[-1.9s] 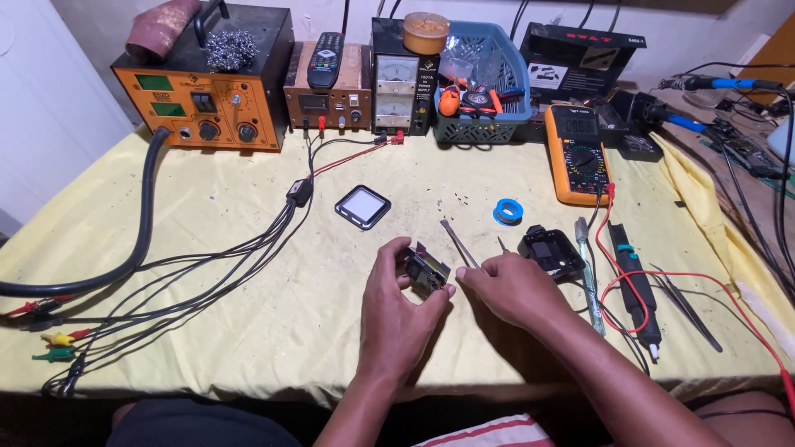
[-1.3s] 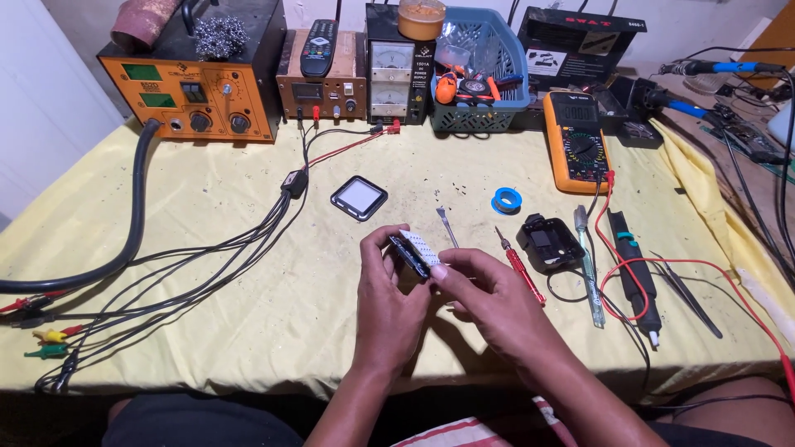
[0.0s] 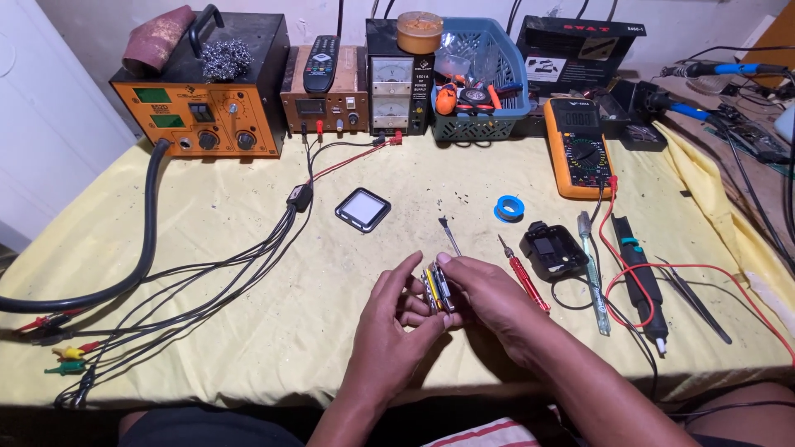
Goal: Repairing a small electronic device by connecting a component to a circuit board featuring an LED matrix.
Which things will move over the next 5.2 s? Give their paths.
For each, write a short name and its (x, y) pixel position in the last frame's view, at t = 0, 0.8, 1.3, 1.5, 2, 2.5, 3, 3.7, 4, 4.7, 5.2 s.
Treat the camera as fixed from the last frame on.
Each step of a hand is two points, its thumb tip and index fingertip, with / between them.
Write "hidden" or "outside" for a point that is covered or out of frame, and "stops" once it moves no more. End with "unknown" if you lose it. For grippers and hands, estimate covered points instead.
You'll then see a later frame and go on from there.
left hand: (453, 318)/(422, 253) (453, 320)/(433, 262) (460, 322)/(437, 265) stops
right hand: (437, 254)/(432, 282) (441, 288)/(448, 303) (444, 293)/(449, 308) (445, 293)/(459, 313) (448, 297)/(479, 315) (453, 297)/(477, 314) (451, 297)/(477, 314) (457, 298)/(479, 315) stops

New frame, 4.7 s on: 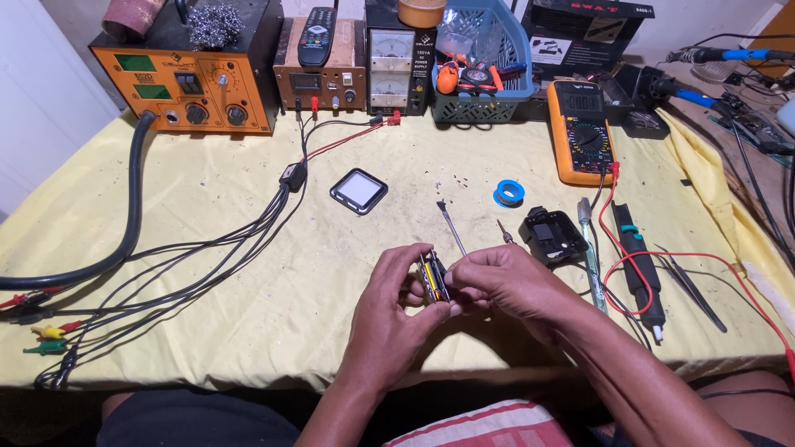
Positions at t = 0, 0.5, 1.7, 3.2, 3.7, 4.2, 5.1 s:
right hand: (453, 282)/(478, 297) (455, 281)/(480, 297) (451, 279)/(479, 294) (441, 277)/(453, 291) (441, 277)/(460, 292) (445, 278)/(453, 290) (449, 278)/(461, 290)

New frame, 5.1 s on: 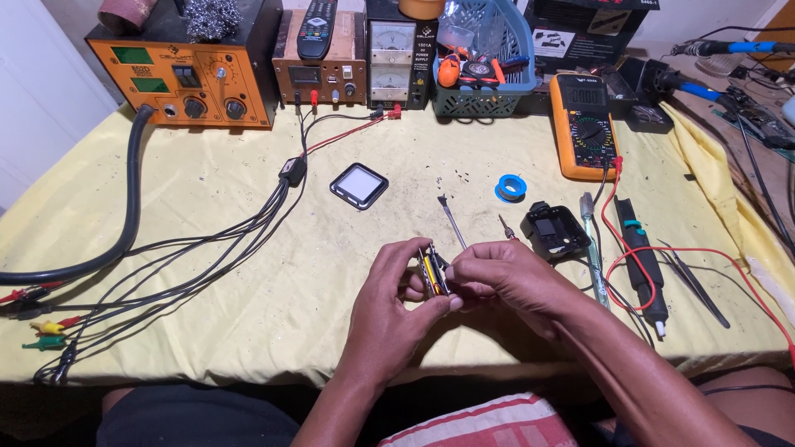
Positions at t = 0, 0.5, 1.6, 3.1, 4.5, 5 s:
right hand: (450, 273)/(463, 285) (448, 271)/(461, 284) (450, 267)/(466, 286) (452, 263)/(451, 278) stops

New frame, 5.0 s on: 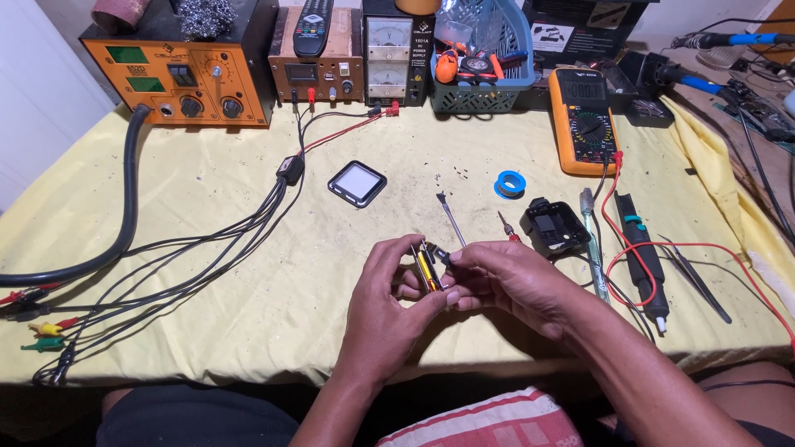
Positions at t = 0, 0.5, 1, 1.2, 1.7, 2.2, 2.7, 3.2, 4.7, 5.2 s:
blue circuit board assembly with LED matrix: (427, 267) (427, 266) (425, 268) (423, 268) (421, 273) (417, 277) (414, 275) (407, 269) stops
left hand: (454, 291)/(426, 238) (452, 290)/(426, 237) (459, 287)/(425, 243) (459, 279)/(427, 248) (442, 266)/(424, 244) (416, 260)/(418, 243) (409, 257)/(420, 241) (390, 256)/(411, 229) (371, 253)/(401, 231) (374, 256)/(402, 231)
right hand: (450, 256)/(449, 273) (452, 255)/(451, 272) (446, 249)/(452, 262) (447, 234)/(457, 255) (446, 219)/(442, 234) (441, 226)/(437, 224) (437, 231)/(430, 224) (436, 224)/(431, 218) (435, 239)/(429, 231) (442, 232)/(435, 226)

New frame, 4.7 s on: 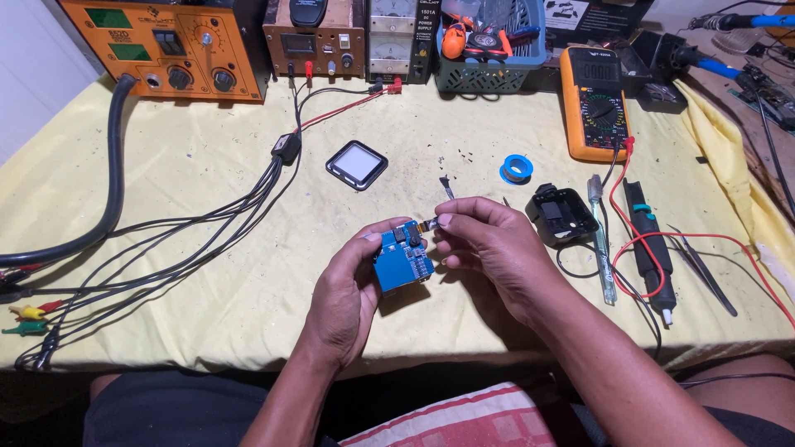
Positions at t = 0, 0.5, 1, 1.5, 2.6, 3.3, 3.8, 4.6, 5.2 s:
blue circuit board assembly with LED matrix: (401, 258) (403, 257) (405, 258) (407, 259) (407, 257) (413, 252) (425, 255) (426, 256) (431, 264)
left hand: (372, 237)/(404, 216) (376, 241)/(404, 215) (381, 241)/(408, 212) (385, 242)/(412, 213) (386, 239)/(412, 212) (389, 231)/(416, 220) (407, 239)/(416, 232) (421, 255)/(422, 232) (424, 256)/(418, 239)
right hand: (439, 224)/(433, 216) (447, 217)/(440, 211) (431, 227)/(433, 204) (434, 229)/(437, 203) (447, 211)/(441, 201) (437, 256)/(429, 250) (446, 257)/(437, 248) (455, 263)/(443, 252) (450, 247)/(450, 272)

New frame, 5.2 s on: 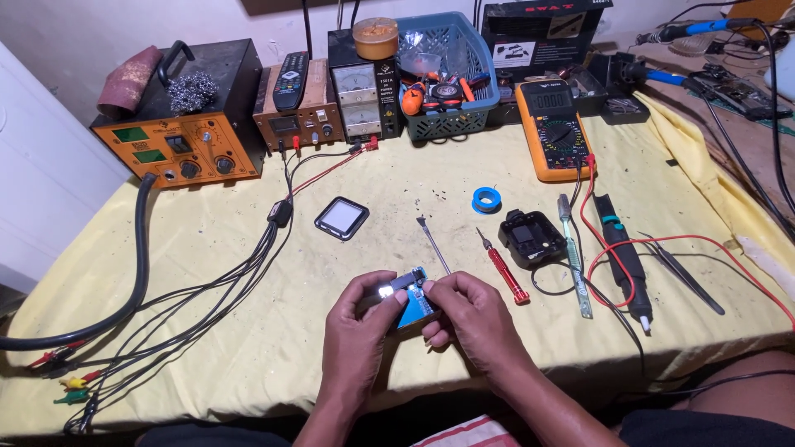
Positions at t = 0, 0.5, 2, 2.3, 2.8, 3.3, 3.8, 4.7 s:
left hand: (402, 294)/(398, 279) (404, 293)/(401, 275) (404, 288)/(406, 270) (403, 284)/(409, 270) (410, 284)/(415, 271) (407, 281)/(415, 274) stops
right hand: (425, 282)/(429, 305) (420, 280)/(423, 306) (421, 302)/(421, 300) (421, 302)/(420, 298) (421, 304)/(420, 297) stops

